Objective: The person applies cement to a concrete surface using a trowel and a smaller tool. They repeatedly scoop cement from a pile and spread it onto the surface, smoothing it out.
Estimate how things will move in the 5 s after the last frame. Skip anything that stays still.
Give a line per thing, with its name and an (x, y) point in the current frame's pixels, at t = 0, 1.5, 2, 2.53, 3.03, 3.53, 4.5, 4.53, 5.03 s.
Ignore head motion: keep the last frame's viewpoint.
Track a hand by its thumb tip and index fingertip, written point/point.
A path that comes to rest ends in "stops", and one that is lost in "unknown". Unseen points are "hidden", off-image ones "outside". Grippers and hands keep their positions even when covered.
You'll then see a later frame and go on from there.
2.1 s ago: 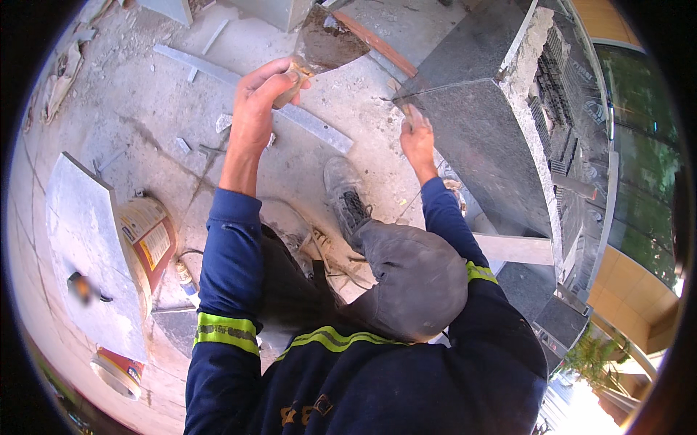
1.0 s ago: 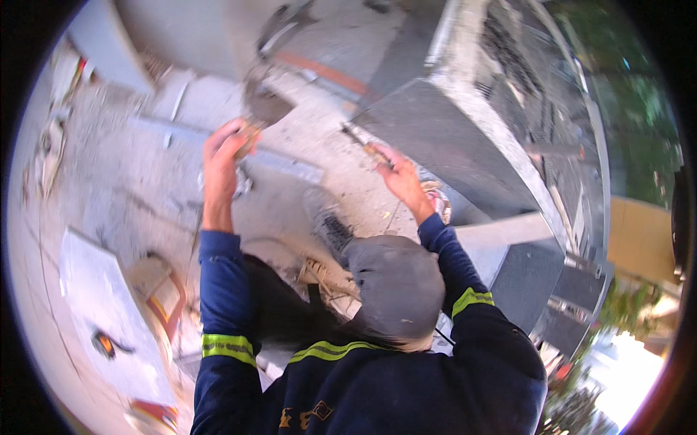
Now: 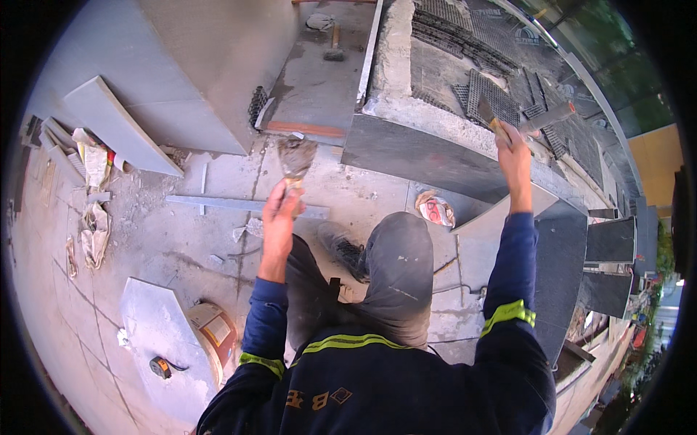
wide stained putty knife: (294, 177) (369, 205) (338, 182) (371, 188) (365, 210) (277, 202) (369, 206) (369, 207) (353, 164)
yellow-handled putty knife: (495, 125) (428, 164) (424, 174) (459, 169) (445, 162) (454, 162) (449, 209) (450, 209) (457, 209)
left hand: (291, 192)/(292, 180) (355, 222)/(359, 204) (339, 201)/(333, 187) (361, 205)/(359, 190) (355, 231)/(357, 212) (279, 218)/(280, 203) (358, 224)/(362, 207) (360, 225)/(364, 208) (354, 184)/(355, 170)
right hand: (498, 140)/(495, 125) (440, 177)/(434, 165) (431, 183)/(427, 175) (461, 187)/(456, 156) (461, 172)/(449, 148) (464, 175)/(454, 165) (453, 227)/(455, 204) (456, 225)/(458, 203) (464, 228)/(458, 209)

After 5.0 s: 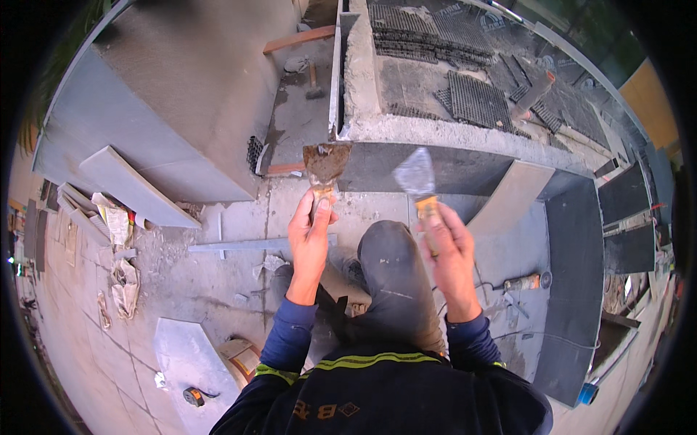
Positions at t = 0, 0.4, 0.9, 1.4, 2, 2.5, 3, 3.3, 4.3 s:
wide stained putty knife: (323, 185) (349, 200) (320, 203) (333, 166) (405, 89) (381, 52) (450, 26) outside (499, 19)
yellow-handled putty knife: (425, 202) (384, 205) (429, 125) (399, 122) (516, 111) (494, 120) (568, 74) outside (547, 15)
left hand: (326, 201)/(328, 190) (345, 216)/(341, 198) (317, 216)/(312, 206) (317, 172)/(322, 170) (397, 85)/(399, 91) (388, 54)/(388, 66) (442, 22)/(440, 34) outside (491, 17)/(485, 14)
right hand: (434, 217)/(429, 202) (392, 220)/(386, 202) (441, 133)/(429, 123) (418, 133)/(403, 113) (529, 124)/(518, 106) (510, 121)/(491, 131) (582, 76)/(565, 83) unknown

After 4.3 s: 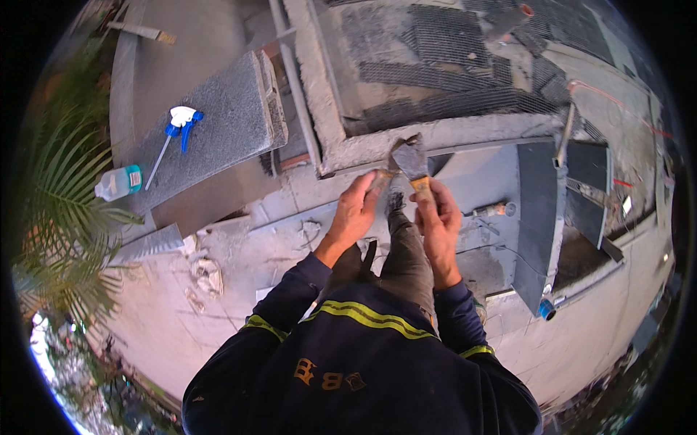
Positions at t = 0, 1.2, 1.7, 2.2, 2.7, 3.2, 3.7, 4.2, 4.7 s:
wide stained putty knife: (388, 172) hidden hidden (303, 217) (345, 206) (336, 198) (304, 250) (254, 145) (264, 146)
yellow-handled putty knife: (419, 183) (318, 153) (307, 152) (342, 152) (408, 163) (373, 229) (288, 281) (245, 157) (248, 164)
left hand: (375, 192)/(376, 174) (294, 253)/(293, 246) (290, 253)/(288, 247) (302, 223)/(304, 222) (337, 214)/(346, 209) (347, 226)/(335, 203) (311, 275)/(303, 254) (262, 156)/(269, 149) (271, 159)/(279, 154)
right hand: (424, 194)/(423, 179) (315, 161)/(317, 162) (309, 150)/(310, 154) (348, 158)/(346, 150) (431, 180)/(411, 162) (387, 244)/(371, 232) (308, 303)/(294, 274) (287, 166)/(254, 149) (264, 170)/(246, 156)

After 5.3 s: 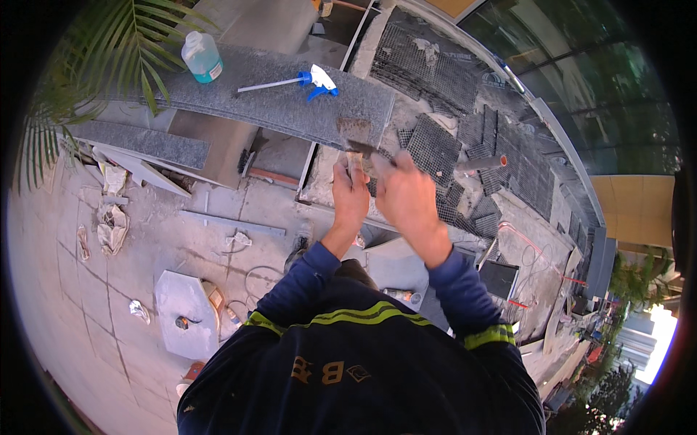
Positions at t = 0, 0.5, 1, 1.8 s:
wide stained putty knife: (354, 150) (358, 150) (353, 151) (338, 166)
yellow-handled putty knife: (377, 153) (393, 124) (397, 143) (399, 109)
left hand: (355, 167)/(355, 166) (358, 165)/(365, 167) (354, 173)/(339, 148) (335, 185)/(330, 180)
right hand: (387, 180)/(379, 158) (395, 149)/(398, 128) (408, 169)/(409, 145) (409, 135)/(407, 110)

